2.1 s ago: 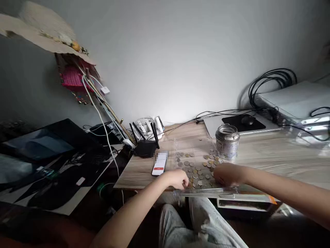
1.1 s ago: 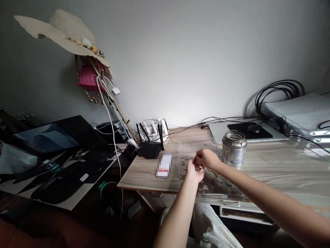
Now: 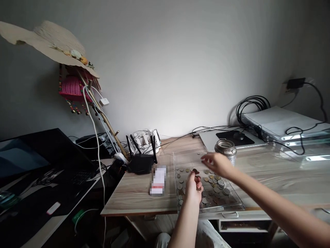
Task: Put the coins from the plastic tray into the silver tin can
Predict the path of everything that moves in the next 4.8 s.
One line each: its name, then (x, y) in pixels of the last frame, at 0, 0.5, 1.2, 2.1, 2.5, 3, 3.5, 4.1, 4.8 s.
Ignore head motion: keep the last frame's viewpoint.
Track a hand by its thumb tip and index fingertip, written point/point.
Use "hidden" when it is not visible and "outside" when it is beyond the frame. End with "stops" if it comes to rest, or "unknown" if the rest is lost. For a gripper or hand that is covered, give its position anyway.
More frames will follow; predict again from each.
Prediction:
handful of coins: (196, 174) (195, 178) (194, 180) (200, 175) (193, 153) (195, 156) (194, 155) (193, 156) hidden
left hand: (195, 171)/(197, 173) (193, 175)/(195, 173) (196, 175)/(196, 172) (200, 169)/(201, 174) (194, 147)/(195, 152) (197, 157)/(198, 155) (197, 154)/(196, 155) (193, 151)/(197, 152) (185, 145)/(197, 146)
right hand: (205, 160)/(203, 159) (212, 145)/(211, 146) (199, 192)/(197, 192) (224, 142)/(221, 142) (193, 151)/(192, 153) (225, 141)/(223, 142) (201, 150)/(198, 147) (220, 139)/(217, 139) (195, 156)/(193, 159)

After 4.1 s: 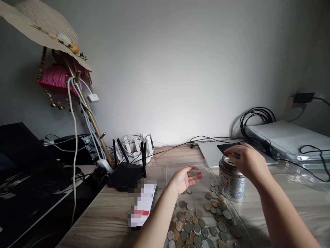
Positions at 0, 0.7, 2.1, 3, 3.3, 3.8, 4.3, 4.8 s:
handful of coins: hidden hidden hidden hidden hidden (197, 247) (189, 206) (192, 184)
left hand: (192, 167)/(197, 168) (182, 158)/(197, 160) (198, 221)/(195, 207) outside outside outside (194, 197)/(192, 196) (197, 180)/(201, 183)
right hand: (229, 155)/(224, 154) (195, 175)/(192, 178) (210, 222)/(211, 209) outside outside outside outside (194, 181)/(196, 186)

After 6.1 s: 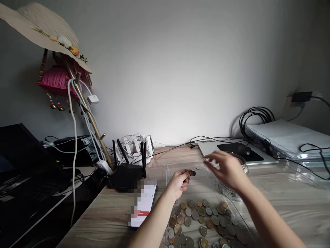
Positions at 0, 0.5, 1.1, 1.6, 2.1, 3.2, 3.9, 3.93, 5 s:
handful of coins: (191, 174) (191, 175) (193, 174) (183, 178) (187, 177) (189, 178) (184, 184) (184, 184) (192, 175)
left hand: (192, 171)/(191, 174) (193, 172)/(195, 177) (194, 175)/(197, 176) (185, 172)/(189, 172) (187, 173)/(190, 173) (191, 177)/(194, 173) (189, 175)/(188, 175) (190, 175)/(188, 175) (193, 174)/(191, 175)
right hand: (209, 161)/(206, 157) (211, 159)/(207, 158) (209, 160)/(205, 157) (211, 155)/(208, 155) (231, 157)/(229, 157) (233, 155)/(230, 155) (186, 189)/(188, 191) (187, 190)/(188, 191) (217, 155)/(214, 152)

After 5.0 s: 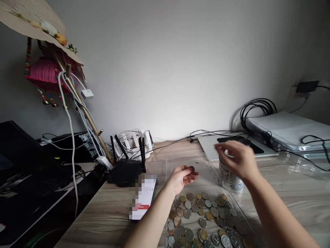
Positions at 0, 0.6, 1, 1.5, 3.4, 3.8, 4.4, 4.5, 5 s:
left hand: (192, 169)/(191, 170) (189, 167)/(195, 169) (189, 166)/(194, 168) (182, 160)/(194, 165) unknown
right hand: (217, 150)/(214, 147) (220, 147)/(217, 146) (232, 151)/(230, 151) (215, 152)/(211, 149) (205, 224)/(200, 220) outside/(225, 219) outside outside outside

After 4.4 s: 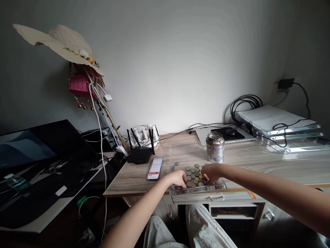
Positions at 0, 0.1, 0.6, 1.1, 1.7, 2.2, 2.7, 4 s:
handful of coins: hidden hidden hidden hidden (183, 167) (181, 168) (182, 167) (184, 150)
left hand: (185, 190)/(187, 184) (186, 190)/(188, 188) (184, 191)/(189, 190) (177, 190)/(180, 191) (184, 161)/(186, 163) (183, 164)/(186, 164) (183, 164)/(185, 163) (185, 146)/(187, 148)
right hand: (213, 184)/(213, 184) (213, 184)/(212, 184) (218, 183)/(214, 187) (219, 183)/(217, 185) (196, 172)/(191, 171) (215, 182)/(213, 186) (218, 182)/(217, 184) (195, 180)/(189, 177)

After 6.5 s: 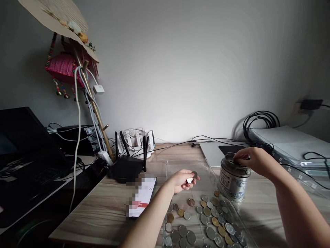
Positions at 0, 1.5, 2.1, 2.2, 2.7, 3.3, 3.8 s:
left hand: (196, 175)/(198, 179) (194, 173)/(196, 174) (194, 176)/(199, 175) (194, 177)/(198, 174) (196, 176)/(196, 173) (197, 174)/(198, 173) (198, 172)/(197, 182)
right hand: (239, 159)/(234, 160) (210, 165)/(206, 163) (219, 155)/(215, 153) (228, 151)/(226, 150) (232, 152)/(231, 151) (208, 163)/(203, 162) (236, 158)/(231, 159)

